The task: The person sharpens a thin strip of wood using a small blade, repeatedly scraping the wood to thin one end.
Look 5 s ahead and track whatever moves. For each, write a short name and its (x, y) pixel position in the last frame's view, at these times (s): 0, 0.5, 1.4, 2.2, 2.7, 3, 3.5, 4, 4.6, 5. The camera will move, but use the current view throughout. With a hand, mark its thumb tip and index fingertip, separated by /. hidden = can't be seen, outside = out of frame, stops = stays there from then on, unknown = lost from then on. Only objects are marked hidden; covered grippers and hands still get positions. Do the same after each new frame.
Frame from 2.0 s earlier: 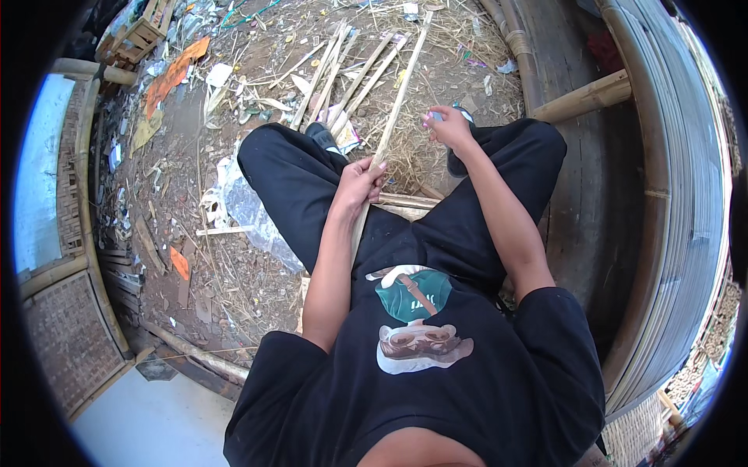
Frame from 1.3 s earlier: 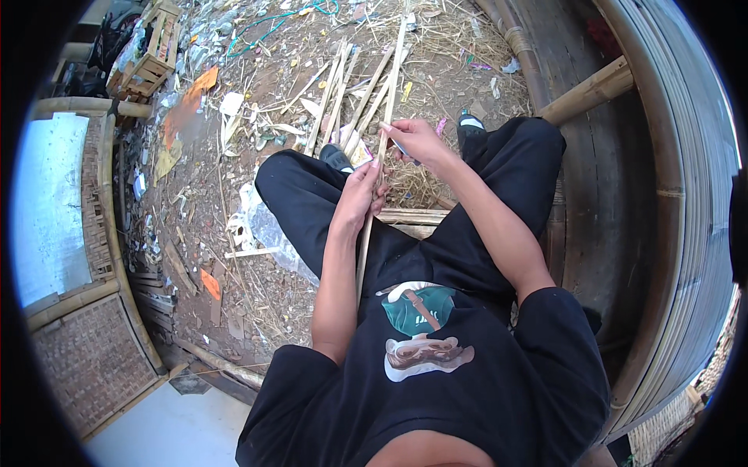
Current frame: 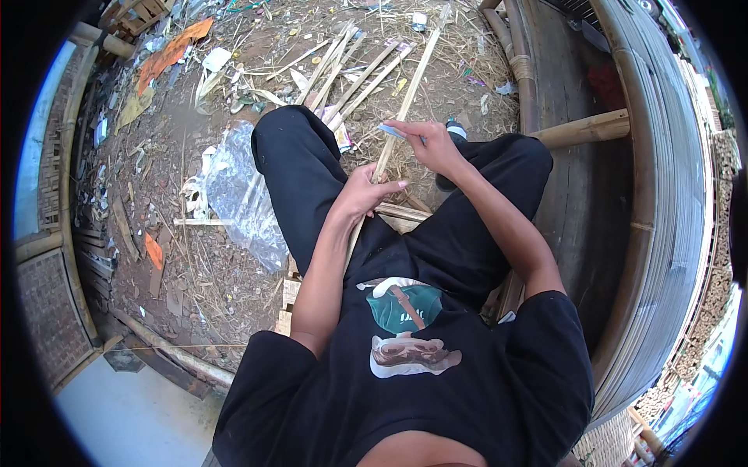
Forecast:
small flat grey-white blade: (394, 131) (392, 132) (394, 132) (403, 120) (402, 122) (409, 109) (411, 109) (391, 133) (393, 119) (380, 143)
left hand: (408, 180)/(395, 179) (404, 179)/(394, 178) (400, 182)/(392, 177) (400, 184)/(391, 178) (398, 185)/(390, 181) (397, 186)/(384, 181) (397, 185)/(386, 179) (395, 186)/(385, 180) (389, 187)/(378, 180) (389, 190)/(382, 180)
right hand: (412, 124)/(393, 111) (410, 127)/(392, 114) (413, 123)/(398, 109) (420, 116)/(406, 100) (415, 119)/(402, 103) (417, 115)/(405, 98) (419, 113)/(406, 95) (407, 130)/(389, 115) (400, 136)/(382, 119) (400, 137)/(382, 121)

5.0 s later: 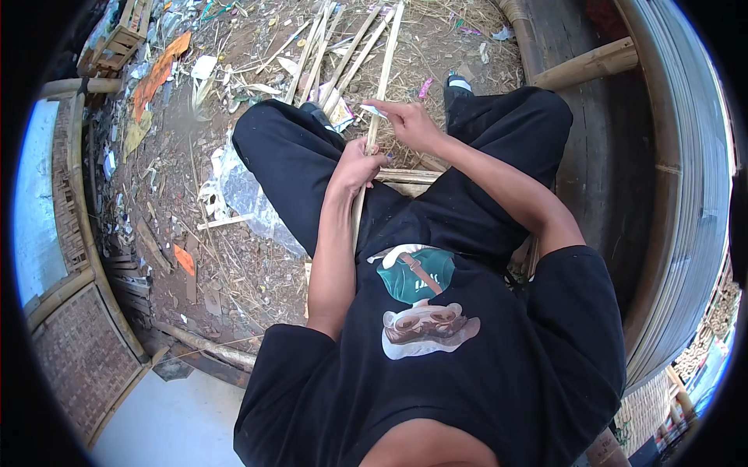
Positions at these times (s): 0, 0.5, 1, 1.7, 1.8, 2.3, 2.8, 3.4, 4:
long thin bamboo strip: (372, 137) (374, 138) (371, 136) (377, 135) (377, 136) (372, 133) (382, 120) (378, 129) (376, 134)
small flat grey-white blade: (374, 111) (373, 114) (372, 108) (387, 112) (386, 113) (390, 79) (397, 70) (393, 74) (393, 78)
left hand: (392, 157)/(383, 147) (390, 159)/(385, 148) (390, 155)/(379, 146) (394, 153)/(385, 148) (393, 154)/(387, 149) (390, 149)/(384, 147) (389, 123)/(384, 125) (388, 117)/(386, 112) (380, 116)/(377, 108)
right hand: (393, 100)/(371, 88) (386, 107)/(364, 97) (382, 108)/(365, 96) (382, 109)/(372, 98) (384, 110)/(374, 99) (392, 88)/(382, 74) (388, 67)/(389, 79) (383, 72)/(387, 87) (383, 76)/(388, 91)

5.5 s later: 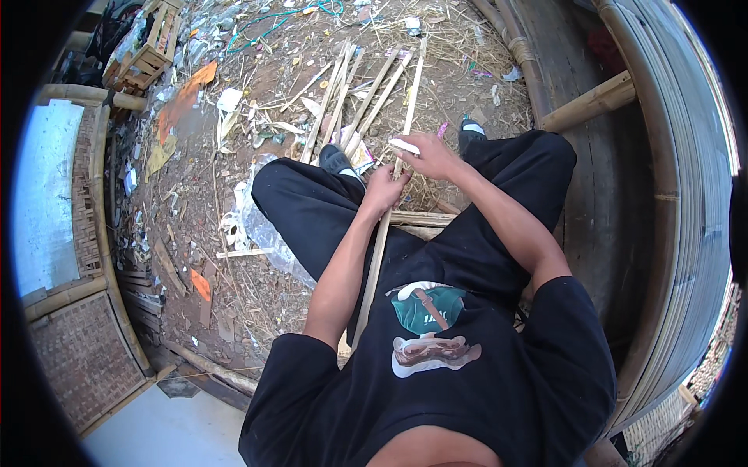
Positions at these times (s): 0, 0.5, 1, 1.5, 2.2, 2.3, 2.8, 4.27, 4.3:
long thin bamboo strip: (396, 174) (397, 173) (398, 174) (398, 173) (410, 167) (410, 166) (400, 175) (403, 181) (402, 181)
small flat grey-white blade: (404, 146) (406, 137) (405, 147) (404, 157) (420, 174) (426, 165) (427, 144) (424, 165) (422, 160)
left hand: (412, 169)/(405, 175) (411, 169)/(404, 174) (406, 174)/(399, 176) (409, 172)/(404, 174) (417, 172)/(409, 158) (417, 171)/(408, 160) (390, 148)/(412, 159) (406, 149)/(412, 164) (406, 148)/(412, 163)
right hand: (404, 148)/(399, 135) (404, 146)/(411, 142) (406, 154)/(407, 150) (406, 153)/(410, 156) (417, 168)/(417, 175) (419, 158)/(419, 165) (421, 130)/(415, 135) (419, 148)/(415, 153) (421, 142)/(417, 147)

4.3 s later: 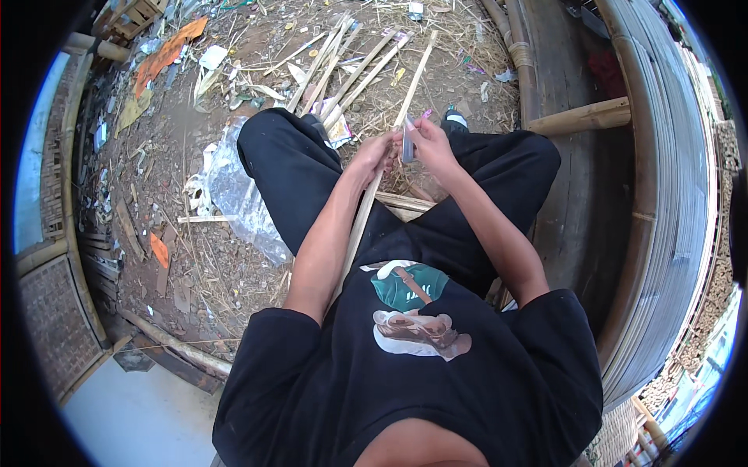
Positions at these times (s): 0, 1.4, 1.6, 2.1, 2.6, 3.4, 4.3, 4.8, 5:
long thin bamboo strip: (383, 160) (395, 141) (392, 134) (398, 143) (392, 149) (383, 162) (399, 151) stops
small flat grey-white blade: (408, 141) (430, 104) (413, 105) (408, 120) (400, 132) (384, 150) (433, 91) (430, 93) (430, 103)
left hand: (393, 127)/(396, 143) (398, 123)/(411, 127) (402, 130)/(408, 129) (407, 151)/(412, 148) (403, 154)/(405, 156) (402, 173)/(377, 160) (386, 180)/(389, 190) stops
right hand: (410, 123)/(405, 127) (429, 103)/(425, 97) (424, 107)/(415, 92) (422, 123)/(408, 106) (413, 134)/(400, 120) (396, 153)/(384, 139) (442, 94)/(430, 78) (442, 97)/(427, 82) (441, 107)/(426, 91)

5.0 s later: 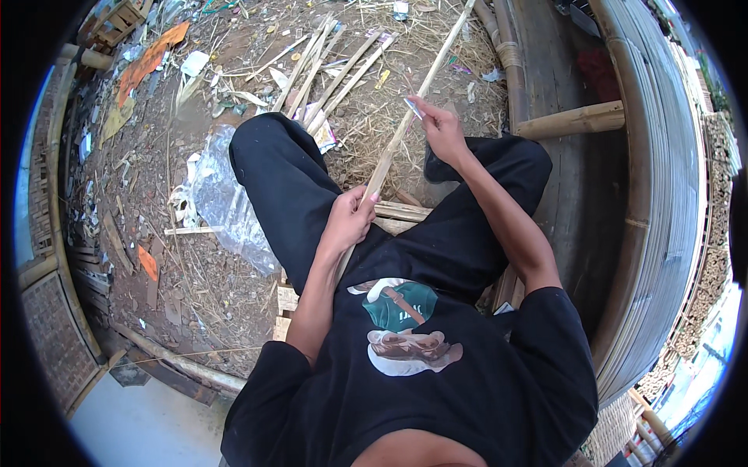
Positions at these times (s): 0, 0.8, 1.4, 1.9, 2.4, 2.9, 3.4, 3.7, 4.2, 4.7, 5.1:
small flat grey-white blade: (414, 107) (407, 121) (406, 113) (402, 112) (405, 113) (405, 112) (407, 124) (408, 117) (409, 115) hidden hidden
right hand: (426, 111)/(410, 95) (414, 122)/(401, 105) (416, 110)/(415, 111) (412, 110)/(412, 116) (410, 114)/(407, 127) (408, 112)/(405, 125) (407, 119)/(405, 129) (410, 114)/(410, 111) (398, 112)/(410, 104) (398, 115)/(410, 115) (401, 120)/(406, 121)

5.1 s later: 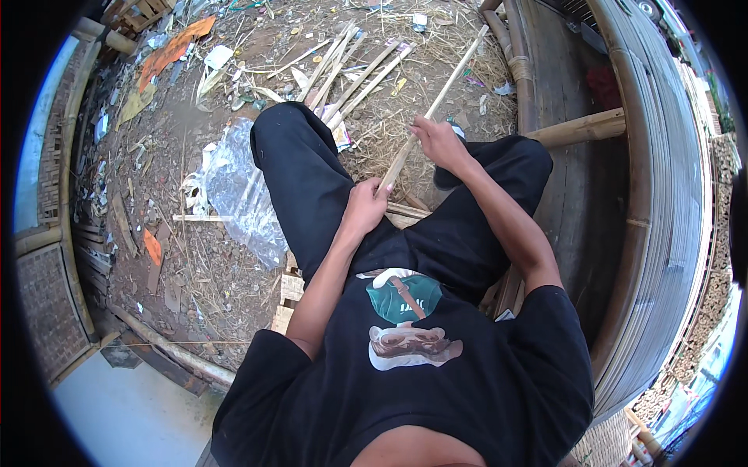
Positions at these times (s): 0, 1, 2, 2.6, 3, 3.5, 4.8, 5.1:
long thin bamboo strip: (393, 172) (388, 169) (384, 164) stops
small flat grey-white blade: hidden (440, 117) (400, 131) (436, 107) (445, 106) (401, 127) (421, 99) (408, 107)
left hand: (388, 181)/(385, 190) (386, 178)/(385, 192) (382, 176)/(381, 189) (380, 175)/(382, 187) (381, 174)/(382, 188) (390, 160)/(389, 167) (382, 178)/(381, 167) (381, 176)/(381, 168)
right hand: (415, 122)/(419, 123) (436, 108)/(440, 112) (388, 130)/(399, 131) (431, 100)/(433, 103) (437, 100)/(435, 105) (394, 124)/(396, 135) (426, 100)/(413, 88) (422, 106)/(409, 94)

